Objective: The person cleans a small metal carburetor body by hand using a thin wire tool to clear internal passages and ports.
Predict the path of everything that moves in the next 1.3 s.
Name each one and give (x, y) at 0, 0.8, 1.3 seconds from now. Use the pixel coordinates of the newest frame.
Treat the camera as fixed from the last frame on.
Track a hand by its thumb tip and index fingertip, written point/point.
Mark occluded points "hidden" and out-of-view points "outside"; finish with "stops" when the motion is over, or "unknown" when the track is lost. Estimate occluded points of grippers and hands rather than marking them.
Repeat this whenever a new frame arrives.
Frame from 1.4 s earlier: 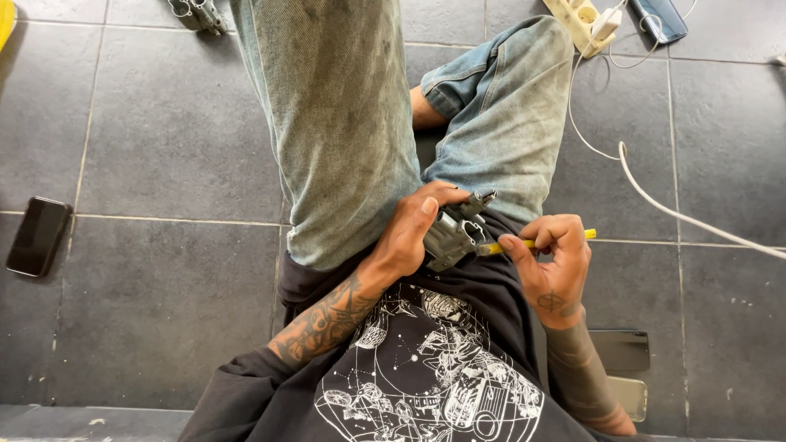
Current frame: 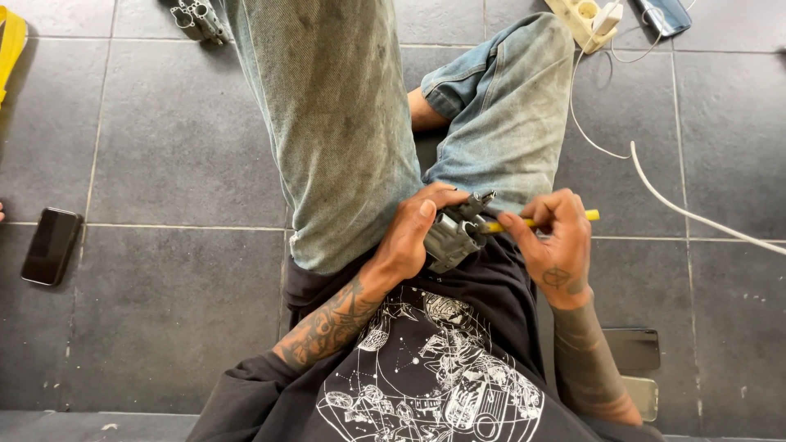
thin yellow-handled cleaning tool: (536, 222) (529, 237) (516, 216)
right hand: (503, 211)/(543, 226) (503, 227)/(541, 243) (483, 207)/(522, 222)

